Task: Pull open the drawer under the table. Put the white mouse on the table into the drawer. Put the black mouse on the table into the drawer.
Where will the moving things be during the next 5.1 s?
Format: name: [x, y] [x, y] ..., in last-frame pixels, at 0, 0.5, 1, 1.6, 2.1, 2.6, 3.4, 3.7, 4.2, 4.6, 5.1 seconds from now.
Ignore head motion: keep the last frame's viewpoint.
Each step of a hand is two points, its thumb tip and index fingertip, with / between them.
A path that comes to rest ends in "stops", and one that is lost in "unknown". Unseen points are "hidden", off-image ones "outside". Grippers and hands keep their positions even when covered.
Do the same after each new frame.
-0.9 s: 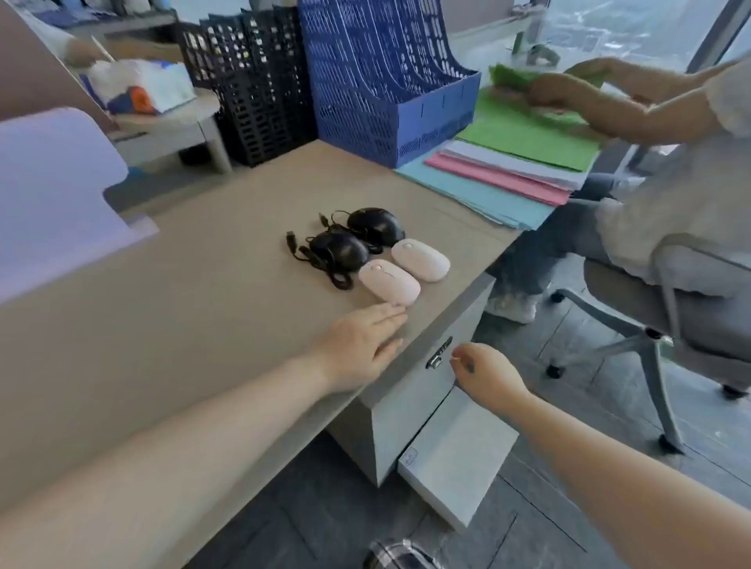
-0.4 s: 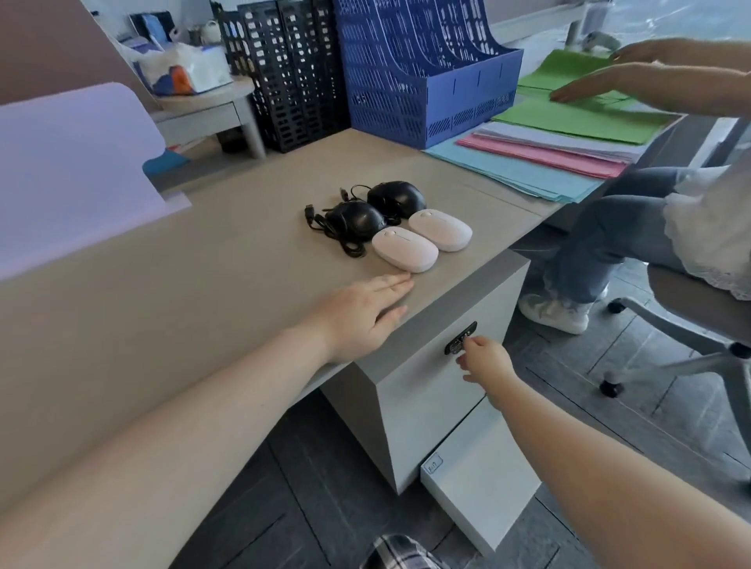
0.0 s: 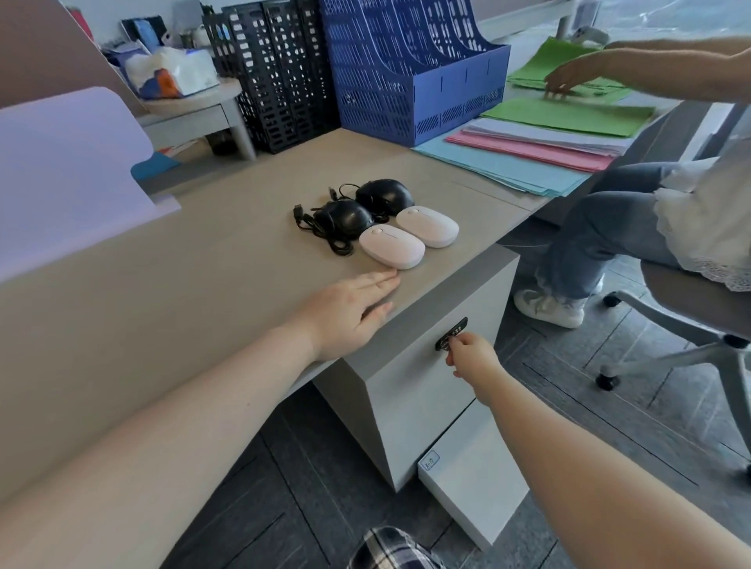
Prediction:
wooden drawer with grey front: [444, 337] [457, 367] [487, 395] [514, 425] [535, 427] stops
white wireless mouse: [392, 246] [392, 246] [392, 246] [392, 246] [392, 246] [394, 241] [498, 380] [472, 376] [469, 375] [463, 371] [463, 371]
white wireless mouse: [427, 225] [427, 225] [427, 225] [427, 225] [427, 225] [423, 220] [527, 336] [490, 352] stops
left hand: [389, 303]/[399, 274] [389, 299]/[397, 272] [401, 330]/[394, 285] [401, 333]/[394, 286] [403, 292]/[385, 266] [431, 250]/[372, 213] [536, 395]/[471, 333] [500, 390]/[450, 338] [495, 391]/[450, 340] [489, 308]/[479, 306] [387, 212]/[346, 188]
right hand: [456, 341]/[445, 348] [486, 346]/[476, 319] [514, 382]/[531, 407] [597, 427]/[626, 467] [533, 348]/[553, 382] [421, 231]/[436, 194] [520, 359]/[543, 309] [483, 369]/[497, 331] [488, 365]/[493, 334] [526, 282]/[521, 291] [428, 209]/[437, 192]

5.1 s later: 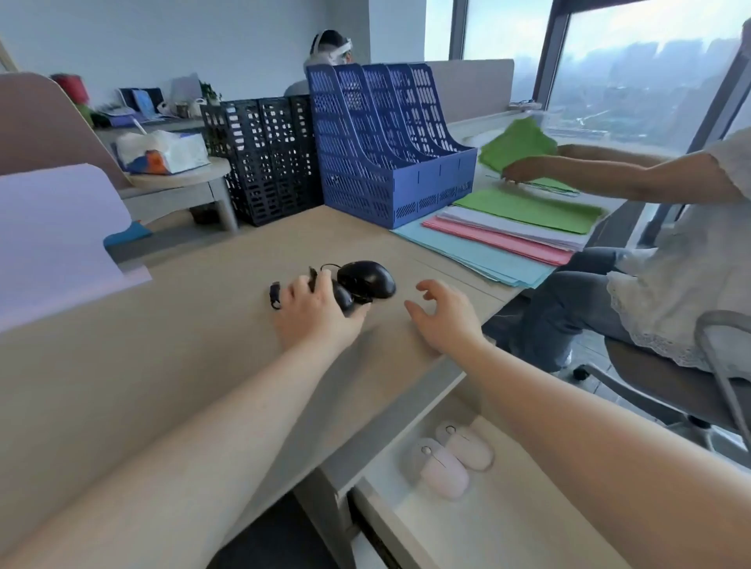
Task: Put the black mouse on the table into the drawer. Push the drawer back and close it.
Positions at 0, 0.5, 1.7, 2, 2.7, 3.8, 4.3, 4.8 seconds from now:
wooden drawer with grey front: [505, 504] [505, 504] [505, 504] [505, 504] [505, 504] [505, 504] [513, 539] [455, 478]
black wired mouse: [331, 297] [327, 296] [573, 534] outside outside outside stops
black wired mouse: [366, 280] [360, 276] [579, 443] [564, 485] [524, 486] [554, 519] stops
left hand: [367, 302]/[327, 275] [350, 310]/[329, 283] [544, 514]/[531, 461] [531, 567]/[519, 514] outside/[502, 509] [528, 520]/[504, 478] [463, 385]/[440, 337] [408, 346]/[381, 322]
right hand: [407, 299]/[416, 281] [358, 289]/[371, 255] [577, 461]/[574, 417] [559, 500]/[561, 478] [524, 510]/[521, 461] [609, 504]/[595, 499] [638, 510]/[681, 493] [527, 423]/[527, 424]

